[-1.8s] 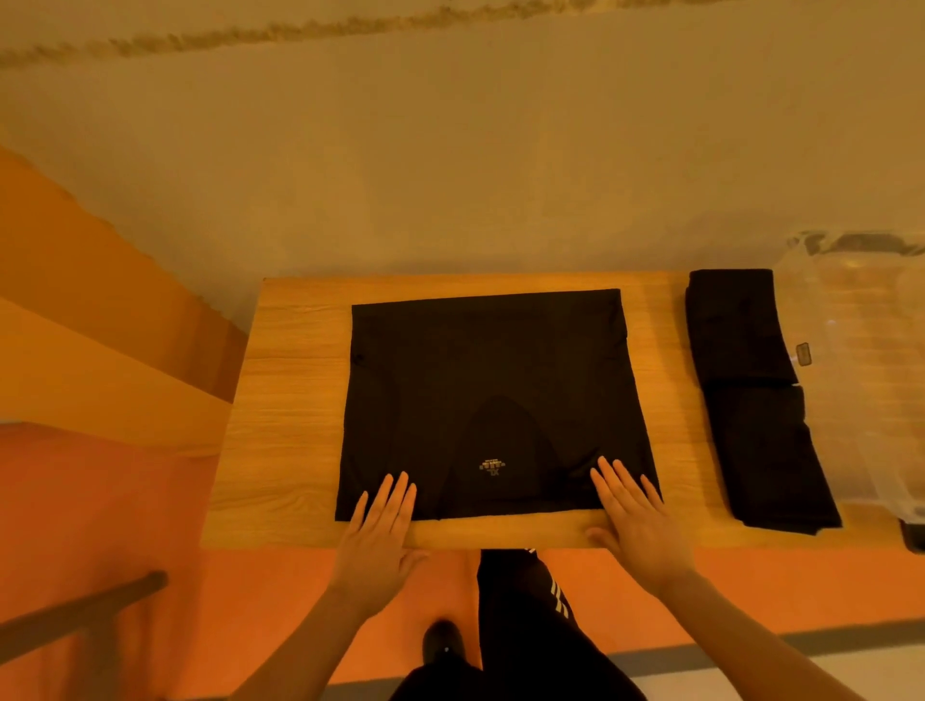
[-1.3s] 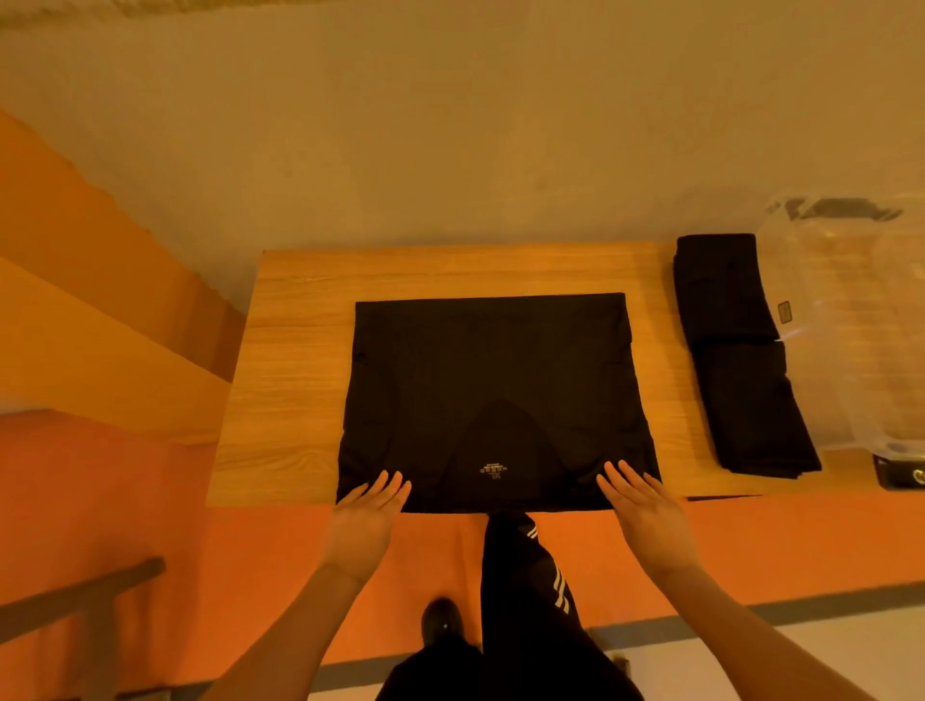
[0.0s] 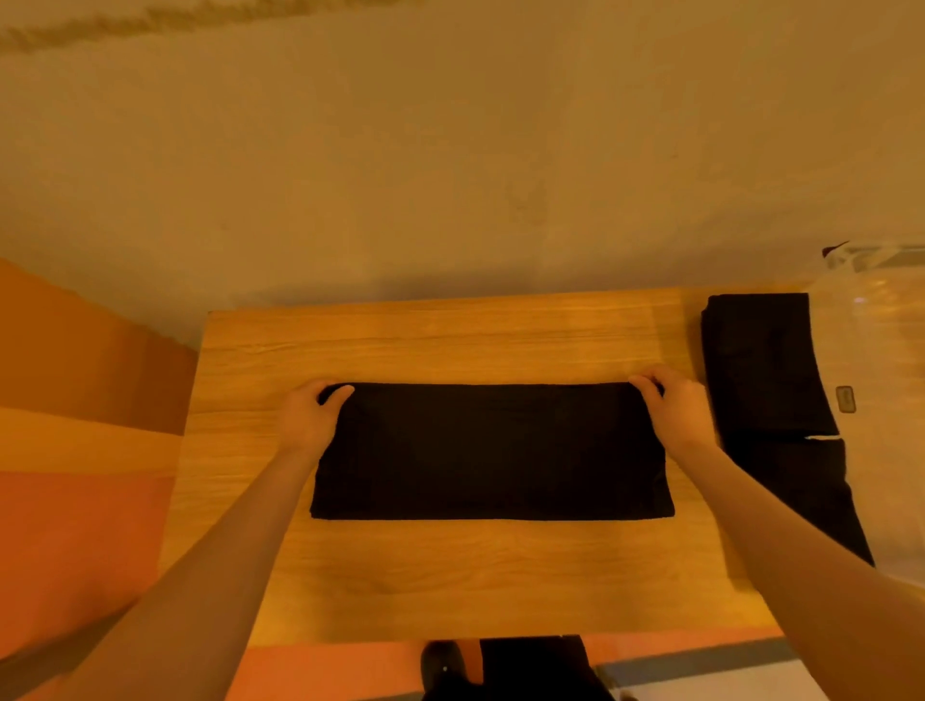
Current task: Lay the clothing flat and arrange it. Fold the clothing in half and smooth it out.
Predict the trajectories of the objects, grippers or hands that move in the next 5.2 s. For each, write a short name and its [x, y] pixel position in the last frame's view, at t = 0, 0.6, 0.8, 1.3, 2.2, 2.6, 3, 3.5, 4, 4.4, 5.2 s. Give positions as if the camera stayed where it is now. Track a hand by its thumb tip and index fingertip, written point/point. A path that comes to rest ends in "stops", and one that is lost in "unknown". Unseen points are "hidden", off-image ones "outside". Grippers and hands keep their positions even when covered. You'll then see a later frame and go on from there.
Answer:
black sleeveless shirt: [493, 451] [489, 444] [489, 428] [484, 425] [477, 441] [480, 471] [482, 565] [471, 575] [475, 465] [475, 452] [470, 445]
left hand: [348, 381]/[340, 379] [432, 436]/[394, 395] [428, 377]/[415, 330] [454, 393]/[423, 349] [482, 666]/[470, 577] [432, 700]/[470, 644] outside/[464, 694] [407, 614]/[418, 616] [423, 383]/[426, 381] [415, 366]/[419, 370] [434, 557]/[441, 518]
right hand: [634, 374]/[634, 375] [597, 428]/[600, 397] [585, 468]/[609, 431] [569, 504]/[566, 457] [528, 633]/[537, 549] [581, 668]/[540, 619] outside/[535, 694] [536, 596]/[521, 598] [511, 380]/[513, 397] [510, 365]/[518, 362] [527, 539]/[517, 509]

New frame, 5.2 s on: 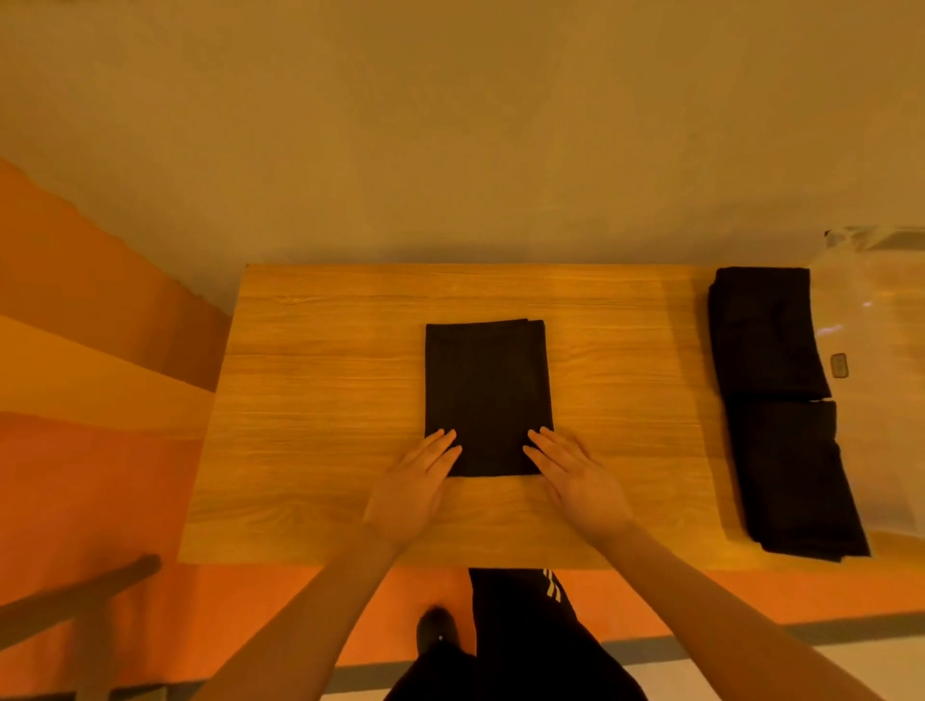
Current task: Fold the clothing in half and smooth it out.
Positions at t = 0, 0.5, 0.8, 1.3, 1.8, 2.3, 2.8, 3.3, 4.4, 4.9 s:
black sleeveless shirt: [487, 396] [491, 420] [492, 391] [482, 375] [510, 394] [592, 456] [833, 544] [863, 489] [842, 509] [842, 509]
left hand: [449, 496]/[457, 462] [450, 408]/[454, 413] [438, 352]/[439, 358] [422, 355]/[401, 357] [482, 393]/[471, 398] [571, 417]/[557, 389] [756, 451]/[773, 436] [798, 416]/[772, 404] [547, 486]/[516, 425] [38, 670]/outside
right hand: [536, 483]/[528, 457] [544, 405]/[533, 407] [521, 367]/[525, 338] [527, 364]/[517, 341] [519, 425]/[536, 408] [580, 447]/[621, 395] [806, 540]/[797, 514] [860, 529]/[866, 529] [583, 503]/[600, 468] [107, 650]/[177, 599]

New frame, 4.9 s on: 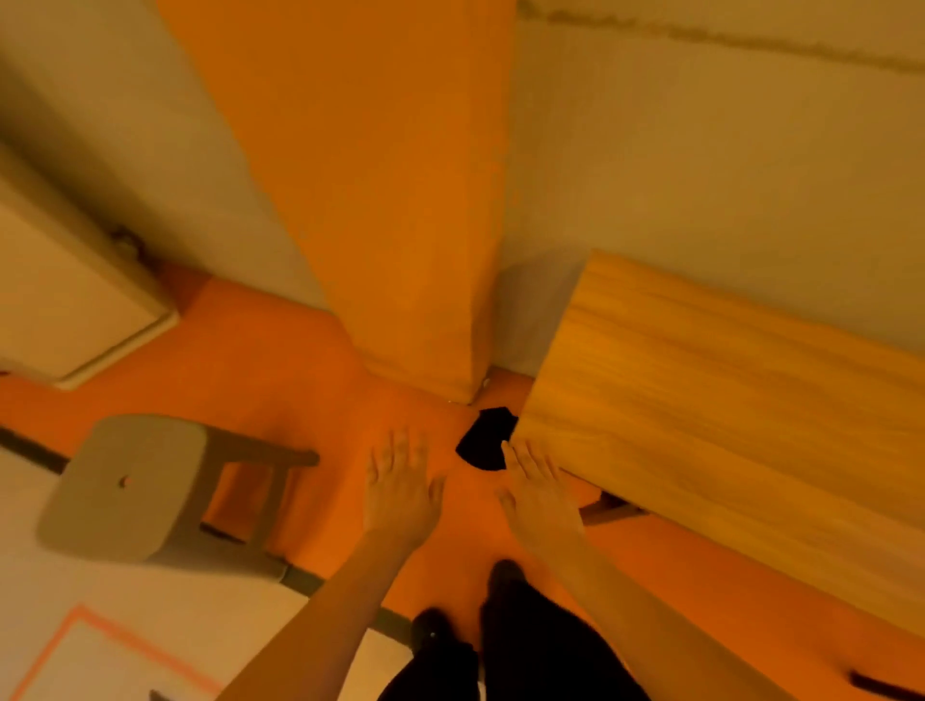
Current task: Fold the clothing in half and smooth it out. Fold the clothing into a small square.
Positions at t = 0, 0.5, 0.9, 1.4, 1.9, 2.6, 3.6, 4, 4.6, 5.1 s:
black sleeveless shirt: [487, 438] [487, 438] [487, 438] [488, 435] [400, 415] [519, 218] outside outside outside outside
left hand: [441, 465]/[416, 419] [423, 460]/[415, 432] [443, 464]/[434, 446] [461, 452]/[454, 429] [413, 390]/[414, 393] outside outside unknown
right hand: [495, 474]/[511, 469] [447, 442]/[471, 424] [469, 464]/[481, 437] [469, 450]/[476, 452] [428, 387]/[419, 385] outside unknown

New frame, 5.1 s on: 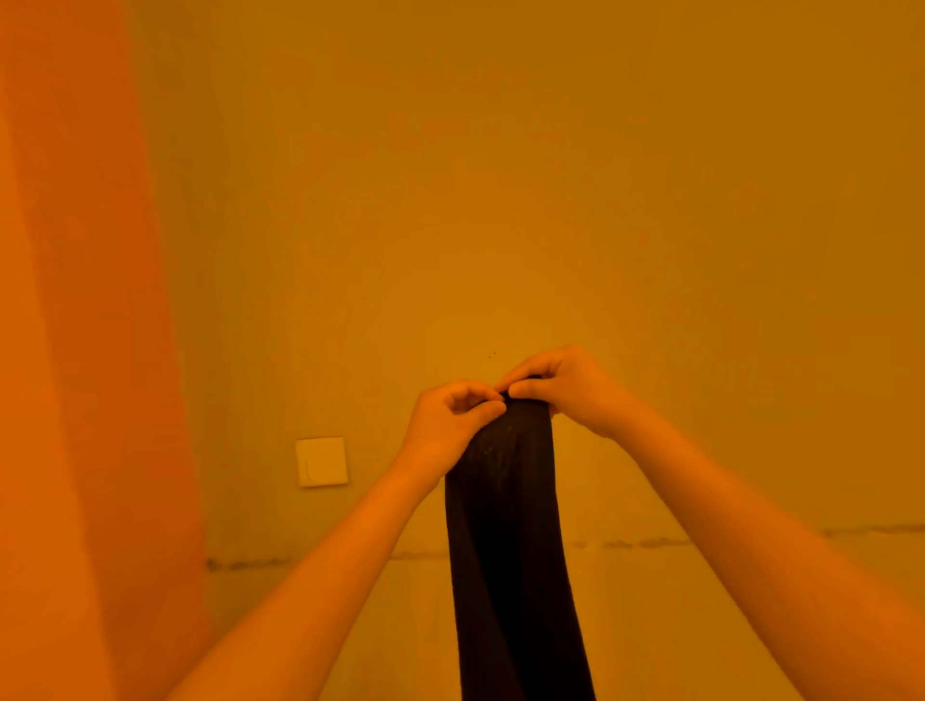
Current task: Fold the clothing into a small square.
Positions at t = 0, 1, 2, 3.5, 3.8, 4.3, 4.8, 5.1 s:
black sleeveless shirt: [513, 556] [533, 608] [521, 553] [530, 590] [555, 536] outside outside outside
left hand: [500, 405]/[503, 398] [420, 552]/[408, 560] [335, 398]/[314, 412] [372, 421]/[370, 417] [381, 384]/[382, 382] outside outside outside
right hand: [506, 388]/[495, 386] [626, 399]/[633, 411] [678, 378]/[679, 374] [703, 426]/[697, 421] [721, 370]/[718, 368] outside outside outside

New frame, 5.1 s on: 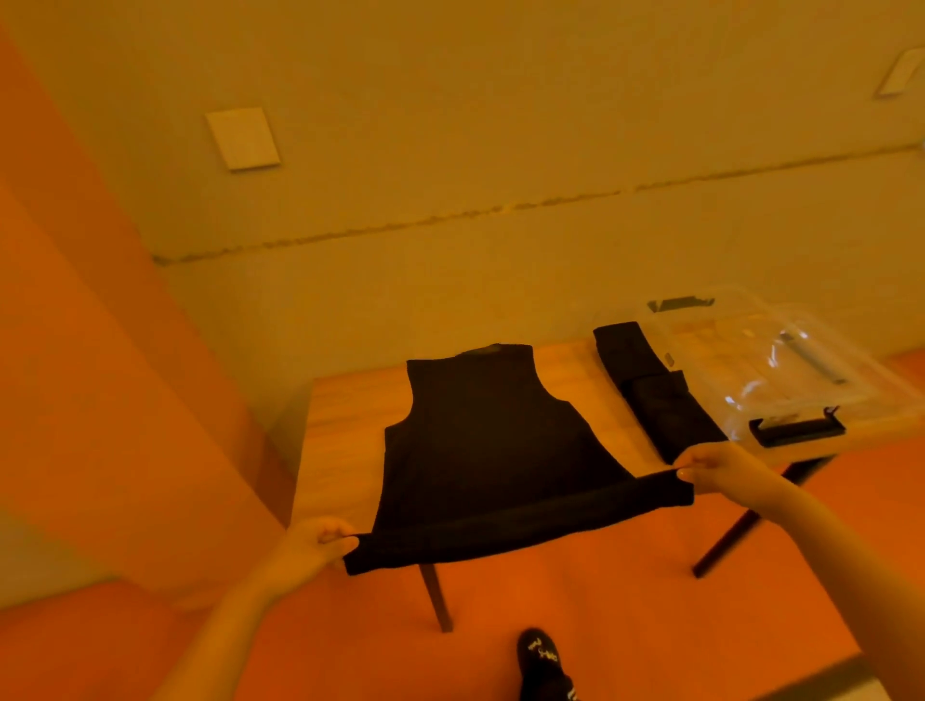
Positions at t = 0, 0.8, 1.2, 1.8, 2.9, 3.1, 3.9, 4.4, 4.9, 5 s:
black sleeveless shirt: [494, 463] [490, 395] [481, 405] [482, 413] [459, 213] [452, 238] [477, 422] [483, 432] [481, 419] [482, 417]
left hand: [355, 541]/[362, 554] [379, 346]/[383, 352] [433, 436]/[418, 436] [409, 485]/[396, 488] [300, 148]/[304, 157] [294, 177]/[298, 185] [324, 350]/[328, 361] [373, 376]/[372, 382] [411, 491]/[400, 490] [413, 507]/[403, 503]
right hand: [683, 477]/[679, 485] [560, 321]/[555, 321] [529, 401]/[530, 386] [582, 456]/[580, 457] [609, 126]/[598, 133] [606, 147]/[595, 153] [600, 307]/[591, 306] [542, 347]/[542, 351] [562, 435]/[563, 428] [567, 453]/[568, 447]

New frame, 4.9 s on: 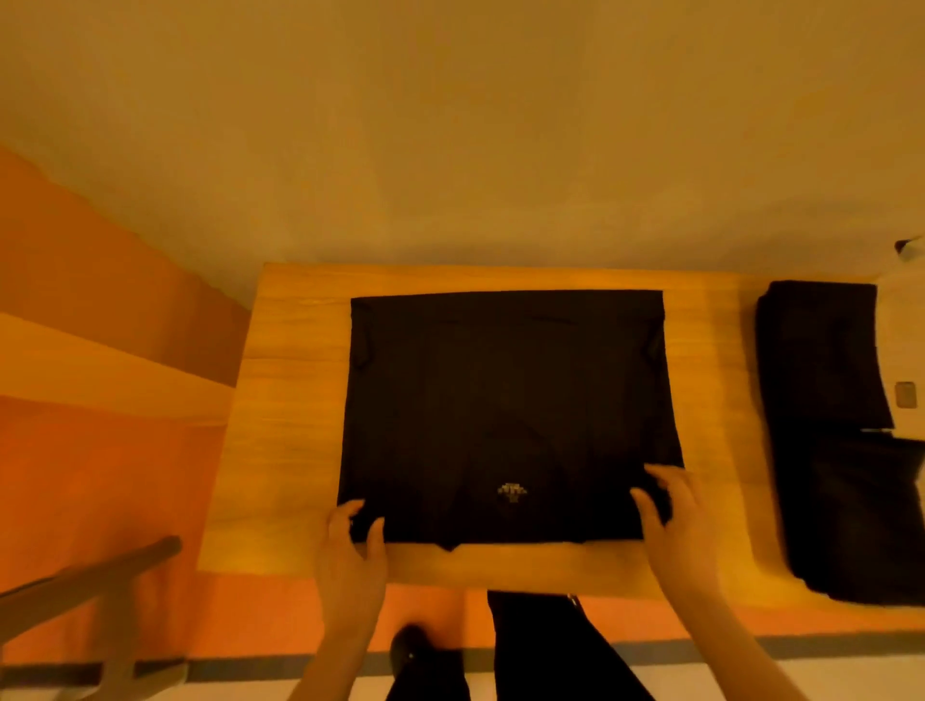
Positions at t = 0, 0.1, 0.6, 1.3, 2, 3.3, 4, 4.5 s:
black sleeveless shirt: [510, 416] [512, 417] [511, 426] [514, 423] [517, 444] [513, 405] [510, 398] [518, 379]
left hand: [377, 521]/[364, 505] [374, 549]/[364, 528] [390, 514]/[377, 503] [385, 506]/[385, 513] [422, 612]/[431, 538] [372, 349]/[367, 352] [483, 376]/[453, 344] [455, 345]/[432, 305]
right hand: [637, 490]/[643, 469] [635, 530]/[640, 509] [427, 528]/[438, 522] [596, 539]/[603, 511] [603, 600]/[617, 544] [623, 341]/[622, 339] [548, 374]/[551, 341] [599, 351]/[624, 316]

